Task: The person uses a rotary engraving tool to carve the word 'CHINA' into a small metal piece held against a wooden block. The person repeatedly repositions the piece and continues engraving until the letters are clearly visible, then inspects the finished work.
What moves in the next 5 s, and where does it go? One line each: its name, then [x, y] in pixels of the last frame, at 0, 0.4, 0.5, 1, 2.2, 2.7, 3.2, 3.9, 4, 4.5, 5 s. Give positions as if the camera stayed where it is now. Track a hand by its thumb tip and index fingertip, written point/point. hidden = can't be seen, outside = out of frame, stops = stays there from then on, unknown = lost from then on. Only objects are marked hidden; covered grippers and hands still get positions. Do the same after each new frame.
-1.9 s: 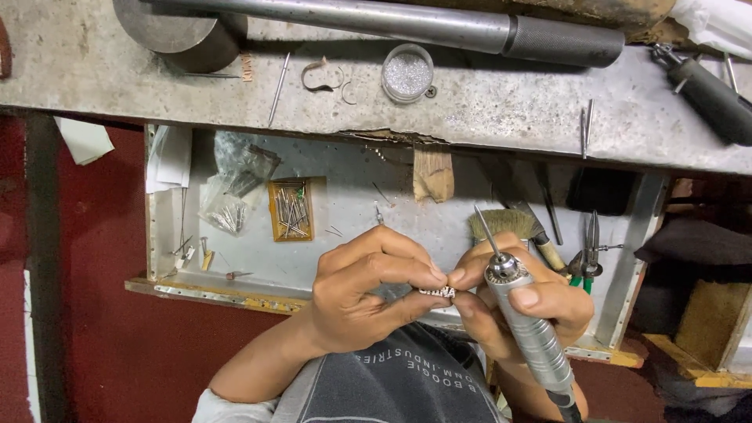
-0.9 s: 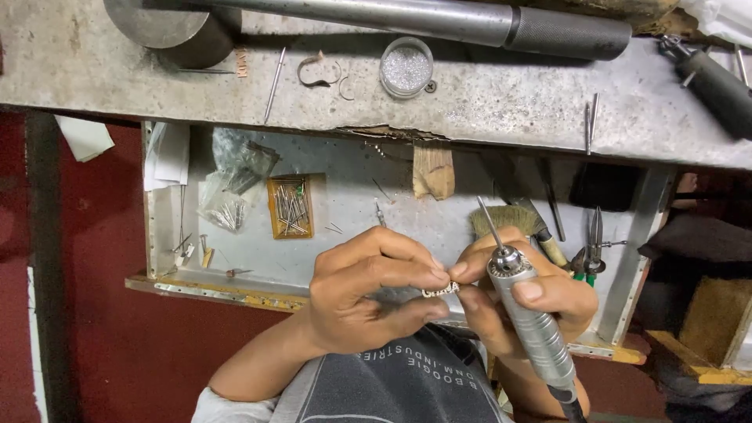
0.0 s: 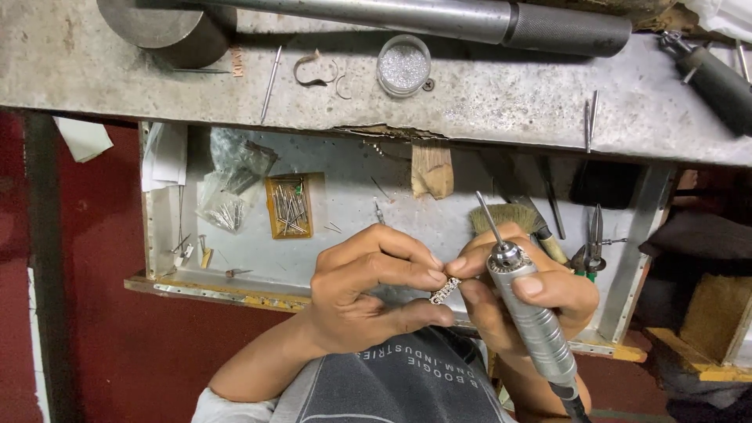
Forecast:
small metal lettered piece: [444, 290] [443, 286] [445, 282] [407, 245] [393, 181] [402, 174] [406, 175] [405, 175] [401, 176] [348, 188] [330, 188]
silver rotary engraving tool: [535, 320] [532, 315] [533, 313] [518, 306] [515, 309] [506, 270] [503, 262] [502, 260] [502, 265] [495, 272] [490, 267]
left hand: [450, 320]/[436, 276] [445, 310]/[435, 270] [445, 306]/[439, 268] [373, 248]/[365, 236] [397, 192]/[388, 180] [404, 189]/[400, 174] [411, 190]/[402, 177] [411, 191]/[402, 177] [409, 194]/[398, 179] [363, 197]/[341, 188] [339, 178]/[338, 170]
right hand: [476, 280]/[521, 287] [477, 280]/[516, 280] [477, 278]/[517, 280] [458, 280]/[496, 265] [464, 280]/[490, 252] [457, 237]/[477, 221] [456, 235]/[477, 214] [454, 234]/[474, 212] [450, 251]/[467, 210] [447, 239]/[476, 215] [440, 236]/[473, 210]

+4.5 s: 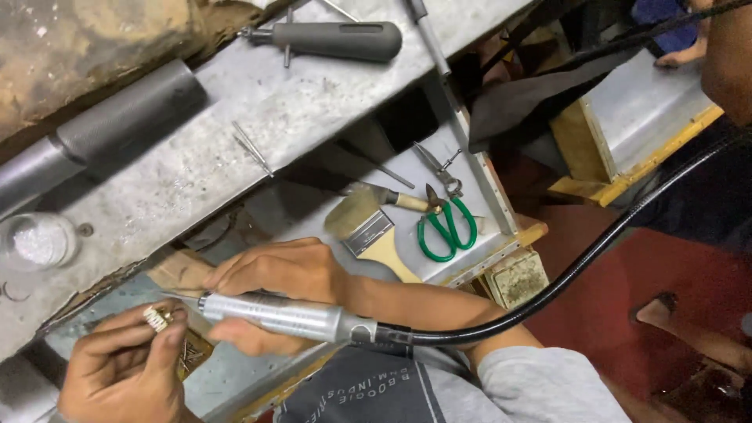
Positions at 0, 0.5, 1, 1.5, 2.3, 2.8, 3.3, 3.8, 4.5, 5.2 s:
small metal lettered piece: [155, 318] [131, 337] [160, 290] [167, 282] [172, 277] [171, 278] [163, 289] stops
silver rotary engraving tool: [288, 318] [284, 315] [291, 315] [269, 310] [264, 309] [266, 309] [278, 311] stops
left hand: [181, 310]/[146, 325] [137, 319]/[123, 316] [182, 294]/[133, 279] [191, 288]/[144, 271] [197, 286]/[151, 267] [198, 287]/[147, 269] [187, 289]/[140, 278] stops
right hand: [209, 335]/[219, 293] [210, 332]/[220, 287] [225, 328]/[233, 294] [210, 314]/[229, 285] [209, 313]/[234, 282] [208, 310]/[227, 283] [204, 320]/[209, 289] [209, 326]/[220, 284] stops

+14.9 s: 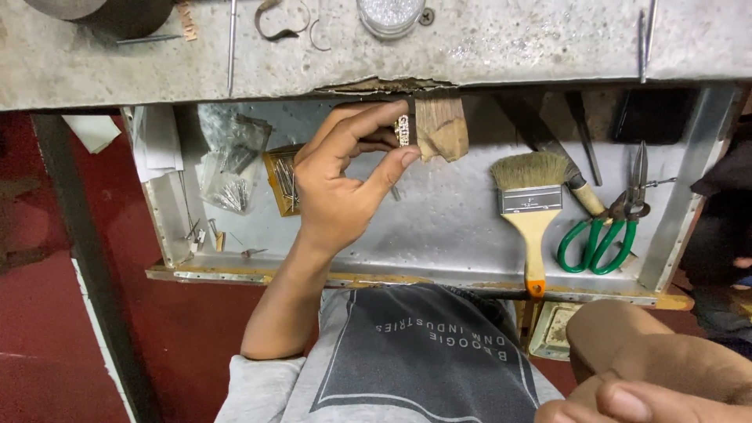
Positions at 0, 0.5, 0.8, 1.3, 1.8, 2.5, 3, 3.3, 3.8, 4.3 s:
small metal lettered piece: [403, 130] [399, 126] [400, 123] [406, 126] [380, 123] [393, 123] [400, 123] [400, 121] stops
silver rotary engraving tool: hidden [545, 394] [538, 261] [531, 228] [533, 226] [528, 233] [526, 233] [522, 234] stops
left hand: [412, 148]/[396, 108] [409, 145]/[392, 104] [413, 145]/[394, 101] [419, 150]/[395, 101] [380, 132]/[383, 110] [407, 136]/[388, 97] [411, 136]/[389, 98] stops

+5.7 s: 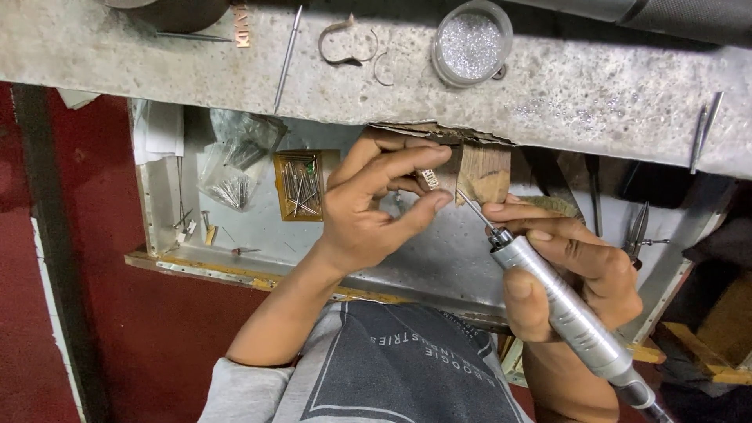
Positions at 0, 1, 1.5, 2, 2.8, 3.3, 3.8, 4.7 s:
small metal lettered piece: [430, 179] [445, 176] stops
right hand: [516, 269]/[539, 244] [511, 269]/[537, 234] [514, 265]/[543, 230] [510, 269]/[533, 228] [507, 265]/[533, 228] [504, 269]/[532, 230] [506, 269]/[532, 230] [500, 268]/[522, 225]

